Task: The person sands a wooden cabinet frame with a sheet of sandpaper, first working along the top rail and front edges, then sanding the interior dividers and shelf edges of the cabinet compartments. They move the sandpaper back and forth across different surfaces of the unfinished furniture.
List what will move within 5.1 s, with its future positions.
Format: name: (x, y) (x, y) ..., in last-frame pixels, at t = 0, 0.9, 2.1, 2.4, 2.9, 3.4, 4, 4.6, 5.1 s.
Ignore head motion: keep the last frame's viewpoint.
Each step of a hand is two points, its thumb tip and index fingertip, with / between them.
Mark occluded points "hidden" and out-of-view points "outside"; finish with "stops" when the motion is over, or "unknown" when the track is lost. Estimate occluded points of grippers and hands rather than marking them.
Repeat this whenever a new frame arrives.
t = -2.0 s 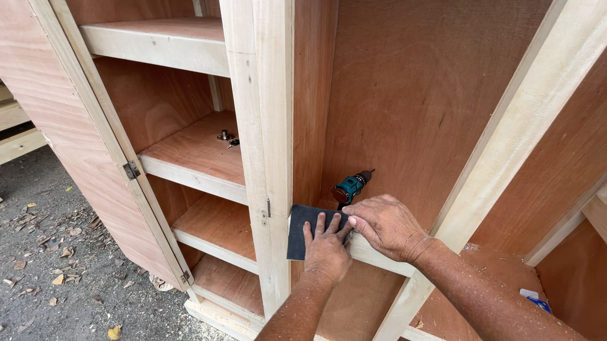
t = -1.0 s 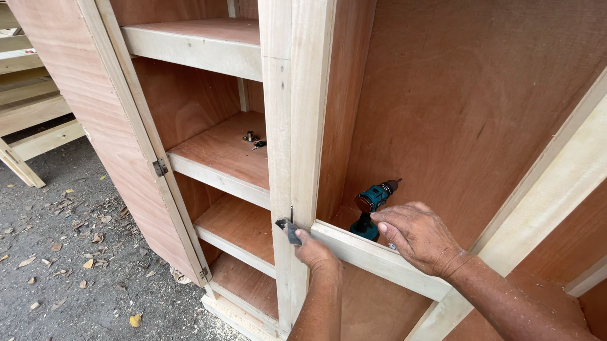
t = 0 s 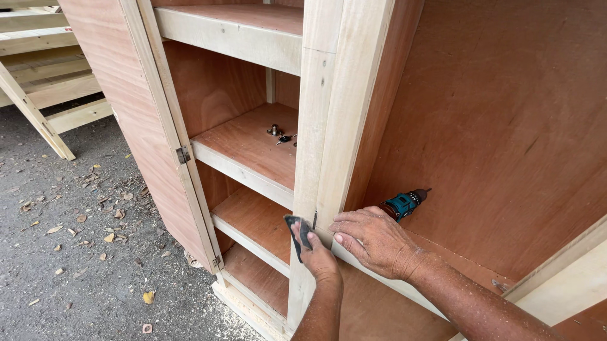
dark gray sandpaper sheet: (299, 235) (287, 240) (293, 234) (301, 242) (289, 230) (290, 232) (276, 239) (271, 244) (269, 242)
left hand: (302, 225)/(291, 214) (289, 222)/(299, 224) (291, 223)/(296, 221) (292, 229)/(294, 228) (290, 219)/(298, 227) (290, 225)/(298, 236) (278, 220)/(288, 233) (268, 224)/(278, 235) (267, 218)/(275, 233)
right hand: (340, 237)/(335, 231) (324, 232)/(322, 228) (315, 220)/(318, 221) (314, 220)/(317, 221) (314, 219)/(317, 223) (314, 217)/(316, 221) (300, 239)/(301, 238) (292, 239)/(294, 230) (302, 229)/(297, 226)

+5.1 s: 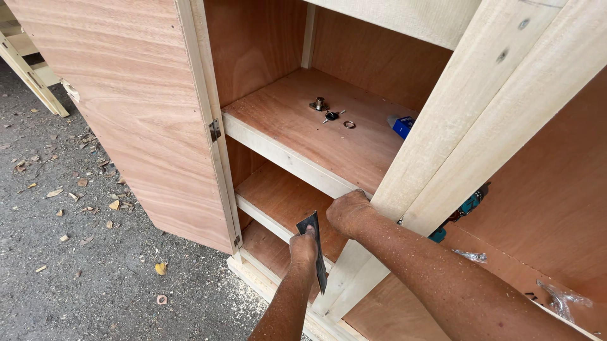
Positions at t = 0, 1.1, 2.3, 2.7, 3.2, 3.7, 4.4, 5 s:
dark gray sandpaper sheet: (313, 239) (336, 245) (360, 251) (370, 240) (365, 239) (365, 233) (357, 223) (362, 223)
left hand: (312, 212)/(318, 227) (347, 229)/(355, 230) (376, 234)/(350, 218) (388, 228)/(363, 208) (376, 228)/(356, 209) (377, 233)/(360, 211) (371, 214)/(357, 206) (376, 218)/(365, 210)
right hand: (355, 228)/(347, 222) (351, 220)/(363, 223) (448, 242)/(446, 244) (408, 241)/(407, 230) (403, 238)/(402, 231) (401, 236)/(400, 228) (404, 239)/(402, 227) (404, 240)/(403, 233)

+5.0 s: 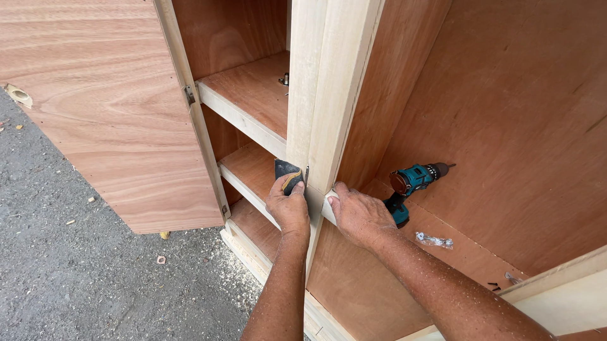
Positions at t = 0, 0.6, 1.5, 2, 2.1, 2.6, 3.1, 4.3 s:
right hand: (333, 199)/(341, 197) (333, 197)/(340, 195) (332, 197)/(340, 192) (334, 197)/(340, 193) (331, 196)/(338, 189) (332, 197)/(339, 194) (331, 195)/(337, 187) (330, 195)/(337, 183)

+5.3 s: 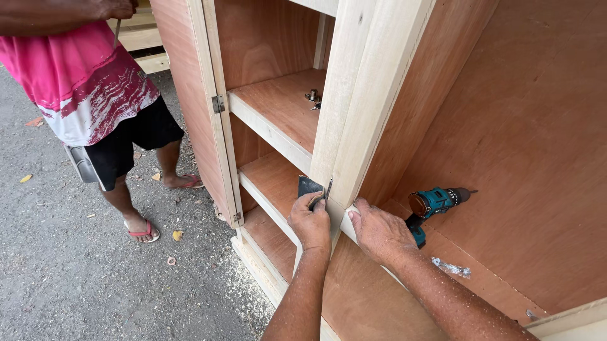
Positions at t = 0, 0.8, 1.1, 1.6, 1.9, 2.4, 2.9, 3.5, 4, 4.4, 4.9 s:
dark gray sandpaper sheet: (310, 191) (304, 200) (302, 212) (298, 212) (299, 185) (322, 178) (331, 189) (389, 261) (432, 302) (441, 306) (533, 252)
left hand: (321, 190)/(318, 180) (317, 192)/(308, 183) (312, 182)/(299, 179) (306, 186)/(299, 182) (309, 171)/(298, 160) (357, 182)/(347, 153) (365, 202)/(364, 171) (421, 304)/(438, 269) outside/(494, 310) (501, 318)/(495, 274) (562, 269)/(537, 224)
right hand: (352, 211)/(358, 205) (353, 214)/(359, 210) (353, 214)/(358, 210) (355, 216)/(360, 209) (355, 218)/(363, 210) (356, 218)/(361, 212) (374, 212)/(371, 221) (445, 200)/(430, 205) (500, 200)/(477, 202) (559, 253)/(514, 240) outside

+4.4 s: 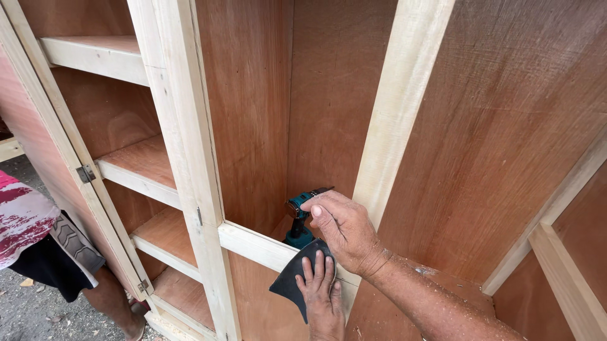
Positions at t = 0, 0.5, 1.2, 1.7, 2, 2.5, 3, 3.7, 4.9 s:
dark gray sandpaper sheet: (302, 275) (333, 214) (360, 145) (363, 135) (351, 152) (352, 130) (385, 14) outside outside
left hand: (337, 265)/(328, 238) (345, 217)/(334, 196) (365, 159)/(359, 131) (372, 151)/(362, 121) (363, 150)/(355, 122) (364, 126)/(350, 98) (402, 21)/outside outside outside
right hand: (315, 205)/(305, 207) (391, 166)/(384, 150) (408, 110)/(412, 90) (415, 92)/(410, 96) (413, 69)/(410, 57) (436, 6)/outside outside outside outside

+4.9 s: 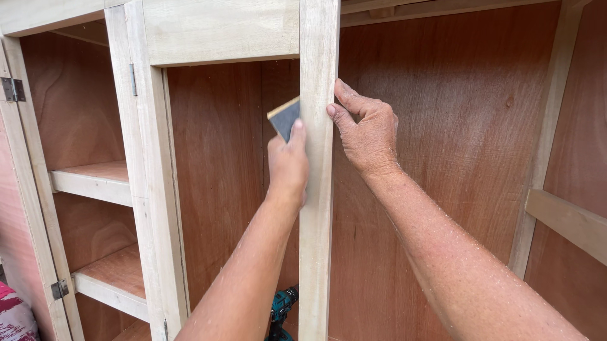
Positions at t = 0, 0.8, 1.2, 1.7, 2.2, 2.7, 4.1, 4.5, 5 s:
dark gray sandpaper sheet: (285, 119) (303, 133) (299, 58) (300, 52) (296, 67) (306, 60) (308, 176) (316, 139) (315, 140)
left hand: (298, 117)/(312, 120) (350, 143)/(347, 102) (354, 51)/(337, 2) (355, 43)/outside (345, 80)/(343, 28) (349, 82)/(356, 35) (341, 200)/(343, 153) (343, 170)/(353, 122) (334, 182)/(350, 122)
right hand: (326, 104)/(334, 77) (392, 69)/(361, 64) (404, 64)/(386, 49) (394, 76)/(370, 69) (402, 78)/(380, 72) (409, 66)/(381, 63) (380, 87)/(354, 93) (404, 72)/(376, 77) (413, 81)/(386, 87)

